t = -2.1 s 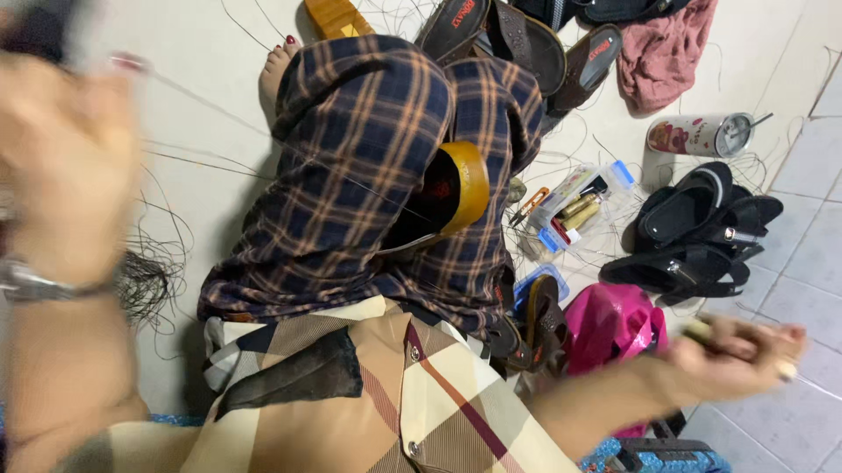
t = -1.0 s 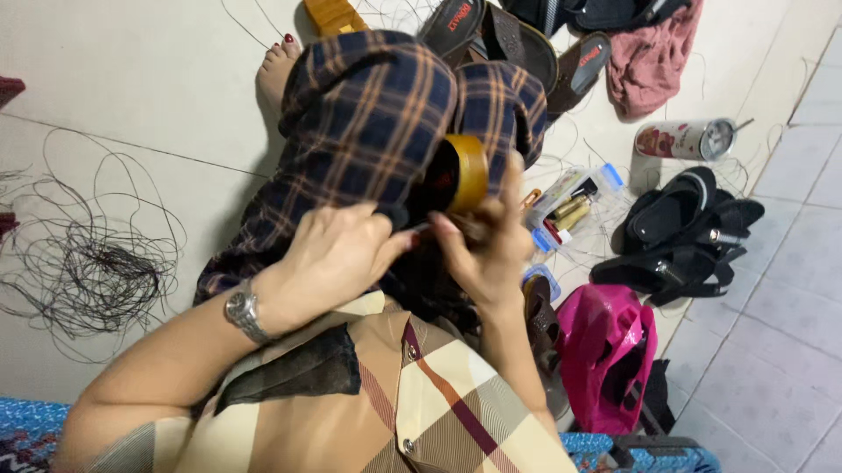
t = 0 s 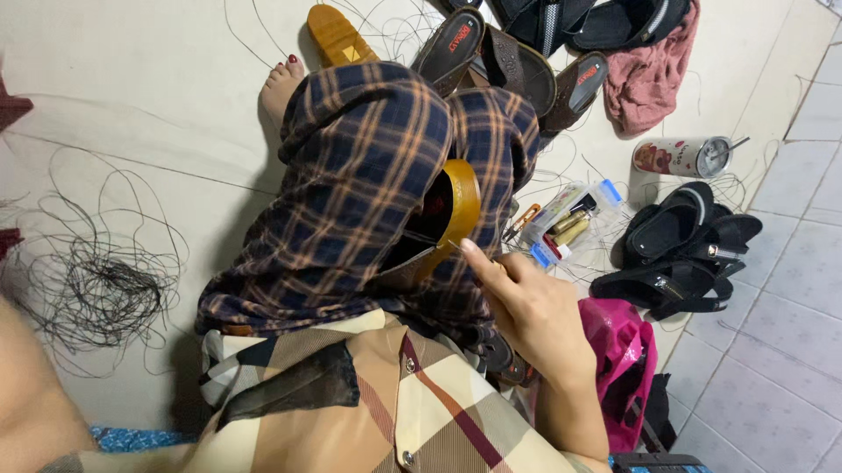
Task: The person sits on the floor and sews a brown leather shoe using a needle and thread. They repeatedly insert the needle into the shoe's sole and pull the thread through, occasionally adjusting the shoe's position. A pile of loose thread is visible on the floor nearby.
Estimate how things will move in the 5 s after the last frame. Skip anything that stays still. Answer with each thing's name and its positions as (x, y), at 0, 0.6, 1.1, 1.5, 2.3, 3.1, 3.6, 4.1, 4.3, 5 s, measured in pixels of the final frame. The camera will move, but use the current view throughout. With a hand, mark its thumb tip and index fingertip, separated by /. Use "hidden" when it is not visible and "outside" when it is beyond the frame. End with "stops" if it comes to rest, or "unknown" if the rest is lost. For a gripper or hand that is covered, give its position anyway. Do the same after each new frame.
brown leather sandal with tan sole: (439, 223) (452, 221) (457, 205) (457, 205) (457, 212) (457, 209) (447, 216) (447, 216) (454, 207) (456, 209)
wooden-handled sewing awl: (489, 265) (487, 267) (482, 268) (471, 260) (510, 292) (480, 272) (464, 285) (803, 370) (490, 277) (486, 268)
black sewing thread strand: (395, 234) (413, 233) (444, 252) (447, 252) (459, 266) (445, 253) (413, 260) (249, 129) (435, 252) (437, 249)
left hand: (75, 65)/outside (462, 222)/(436, 177) (438, 246)/(405, 228) (409, 288)/(441, 279) (439, 247)/(440, 228) (439, 251)/(428, 226) (401, 293)/(410, 286) (51, 29)/(41, 79) (399, 249)/(386, 255) (428, 260)/(381, 269)
right hand: (491, 287)/(471, 251) (482, 297)/(467, 243) (469, 278)/(462, 246) (476, 281)/(473, 256) (467, 305)/(475, 298) (456, 267)/(458, 262) (429, 283)/(428, 253) (786, 362)/(820, 364) (469, 277)/(482, 251) (456, 253)/(457, 257)

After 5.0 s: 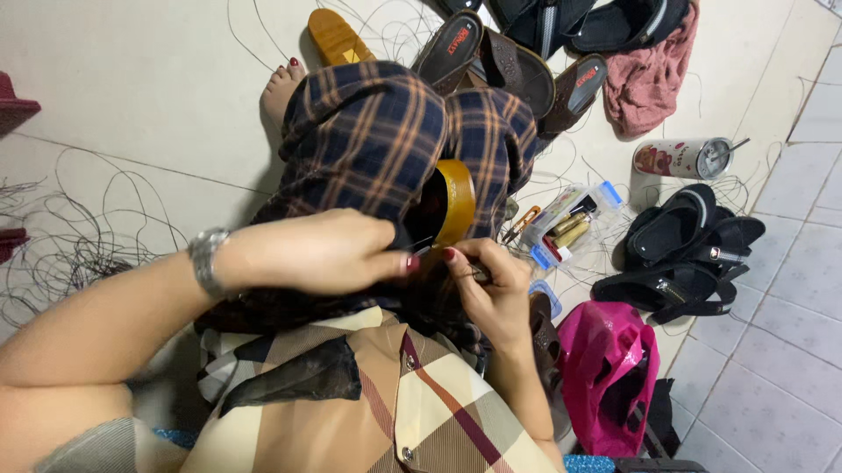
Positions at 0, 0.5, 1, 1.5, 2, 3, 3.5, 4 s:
wooden-handled sewing awl: (476, 272) (455, 324) (484, 258) (483, 256) (473, 259) (512, 298) (614, 295) (491, 274)
black sewing thread strand: (426, 252) (421, 274) (415, 257) (408, 239) (441, 259) (459, 260) (389, 218) (436, 245)
left hand: (417, 264)/(370, 273) (425, 233)/(429, 260) unknown
right hand: (446, 257)/(447, 261) (423, 313)/(415, 310) (483, 279)/(459, 244) (483, 291)/(455, 238) (470, 273)/(464, 254) (482, 307)/(482, 306) (626, 287)/(643, 294) (480, 267)/(488, 243)

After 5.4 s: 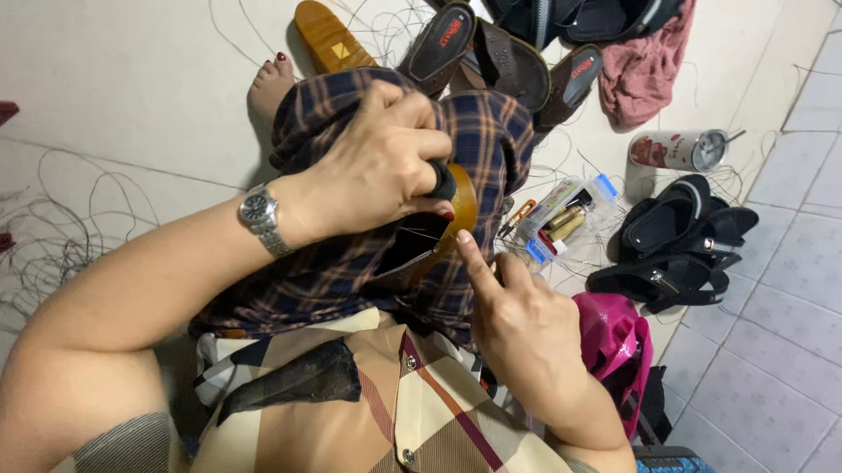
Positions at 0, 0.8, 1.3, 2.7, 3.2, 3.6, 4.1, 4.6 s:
brown leather sandal with tan sole: (439, 229) (437, 222) (441, 225) (444, 217) (430, 233) (430, 233) (430, 233) (427, 213)
wooden-handled sewing awl: (495, 267) (471, 260) (493, 290) (556, 289) (532, 301) (540, 304) (547, 278) (480, 221)
black sewing thread strand: (418, 234) (425, 255) (446, 262) (480, 261) (434, 269) (444, 275) (382, 232) (396, 262)
left hand: (460, 231)/(406, 191) (405, 255)/(416, 243) (429, 251)/(431, 225) (431, 255)/(416, 242) (387, 296)/(383, 294) (390, 301)/(386, 299) (211, 208)/(195, 229) (382, 334)/(359, 324)
right hand: (494, 297)/(465, 240) (467, 276)/(465, 254) (459, 298)/(459, 287) (544, 316)/(538, 313) (501, 302)/(477, 284) (506, 309)/(489, 287) (549, 256)/(551, 247) (476, 206)/(489, 170)

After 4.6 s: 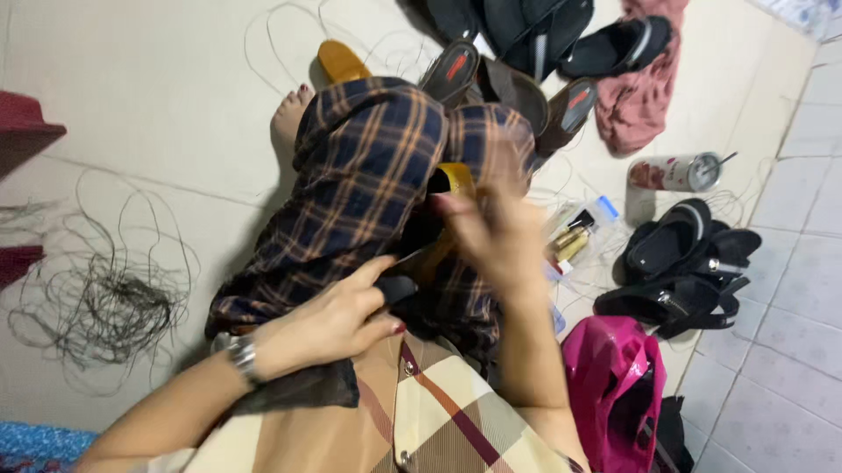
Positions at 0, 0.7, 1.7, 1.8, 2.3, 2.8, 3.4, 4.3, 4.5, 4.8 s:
brown leather sandal with tan sole: (441, 210) (453, 189) (444, 195) (444, 195) (456, 196) (448, 195) (455, 197) (441, 207) (441, 207) (452, 197)
wooden-handled sewing awl: (489, 217) (478, 256) (502, 248) (499, 247) (488, 246) (481, 251) (507, 281) (573, 288) (762, 353) (504, 265)
black sewing thread strand: (410, 259) (434, 227) (295, 157) (377, 193) (440, 223) (440, 238) (459, 247) (403, 214) (257, 156) (445, 230)
left hand: (396, 326)/(374, 317) (422, 217)/(398, 242) (199, 99)/(120, 72) (316, 169)/(277, 132) (441, 228)/(420, 205) (427, 272)/(437, 267) (447, 223)/(448, 208) (340, 187)/(306, 214) unknown
right hand: (486, 204)/(497, 169) (449, 245)/(454, 247) (496, 266)/(473, 228) (496, 264)/(472, 229) (484, 268)/(464, 222) (479, 265)/(475, 243) (475, 283)/(478, 266) (585, 278)/(615, 279) (827, 340)/(840, 344) (487, 268)/(505, 235)

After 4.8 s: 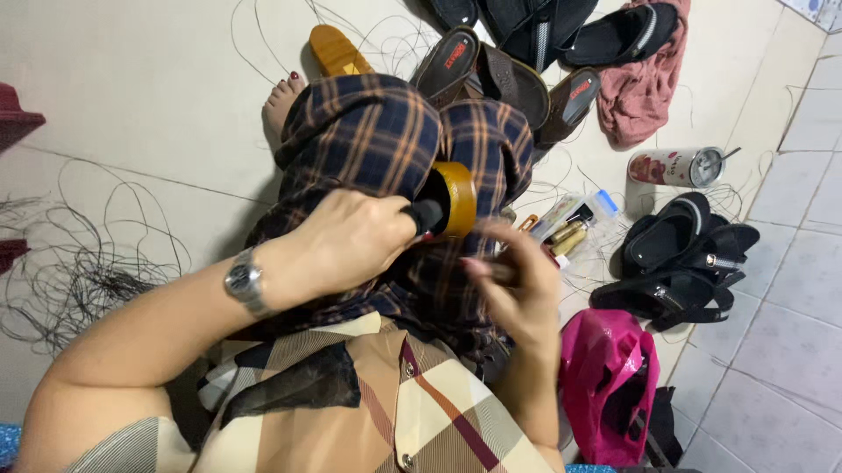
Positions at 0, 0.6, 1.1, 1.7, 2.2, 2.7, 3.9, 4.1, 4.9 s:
brown leather sandal with tan sole: (447, 201) (443, 201) (443, 201) (454, 200) (450, 216) (450, 217) (444, 212) (444, 212) (432, 211)
wooden-handled sewing awl: (500, 272) (447, 354) (500, 253) (486, 246) (483, 269) (495, 301) (447, 285) (721, 304) (482, 242)
black sewing thread strand: (439, 239) (410, 318) (311, 180) (438, 231) (446, 256) (455, 271) (418, 270) (295, 171) (409, 248)
left hand: (418, 247)/(396, 249) (433, 267)/(399, 269) (186, 135)/(120, 74) (444, 239)/(412, 215) (423, 277)/(424, 276) (442, 250)/(437, 241) (397, 286)/(408, 230) (126, 110)/(82, 90) (400, 305)/(386, 299)
right hand: (483, 275)/(501, 241) (438, 358)/(412, 335) (498, 273)/(470, 240) (488, 279)/(459, 227) (477, 280)/(473, 259) (466, 301)/(465, 291) (455, 274)/(458, 274) (732, 283)/(759, 286) (445, 240)/(456, 209)

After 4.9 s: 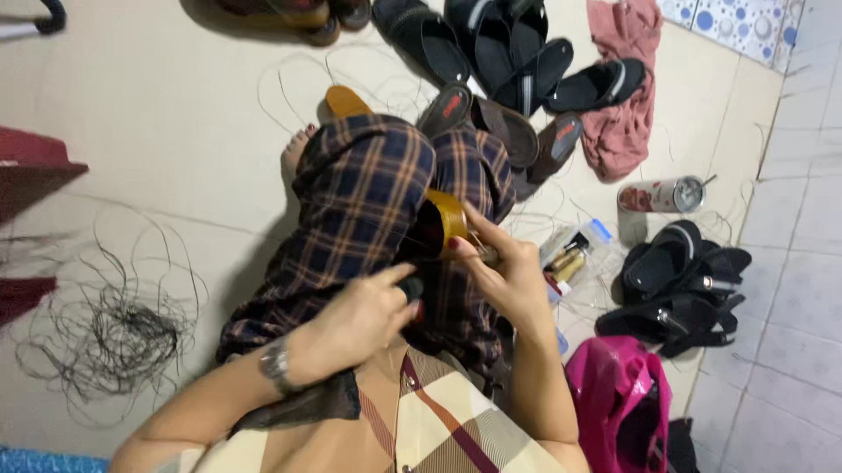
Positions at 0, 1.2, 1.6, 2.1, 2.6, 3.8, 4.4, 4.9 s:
brown leather sandal with tan sole: (438, 229) (447, 226) (452, 232) (446, 239) (446, 239) (447, 247) (449, 244) (439, 245)
wooden-handled sewing awl: (484, 252) (495, 280) (497, 287) (484, 303) (474, 296) (493, 323) (513, 321) (746, 394)
black sewing thread strand: (418, 267) (289, 195) (438, 263) (436, 273) (443, 280) (451, 293) (463, 296) (282, 204)
left hand: (411, 319)/(397, 315) (187, 216)/(144, 198) (439, 280)/(410, 258) (432, 278)/(415, 256) (429, 294)/(437, 278) (438, 285)/(435, 263) (432, 294)/(417, 285) (136, 155)/(120, 165)
right hand: (451, 252)/(459, 224) (486, 305)/(468, 270) (487, 308)/(468, 266) (474, 310)/(459, 283) (471, 311)/(466, 290) (459, 329)/(463, 330) (489, 327)/(479, 323) (785, 377)/(791, 392)

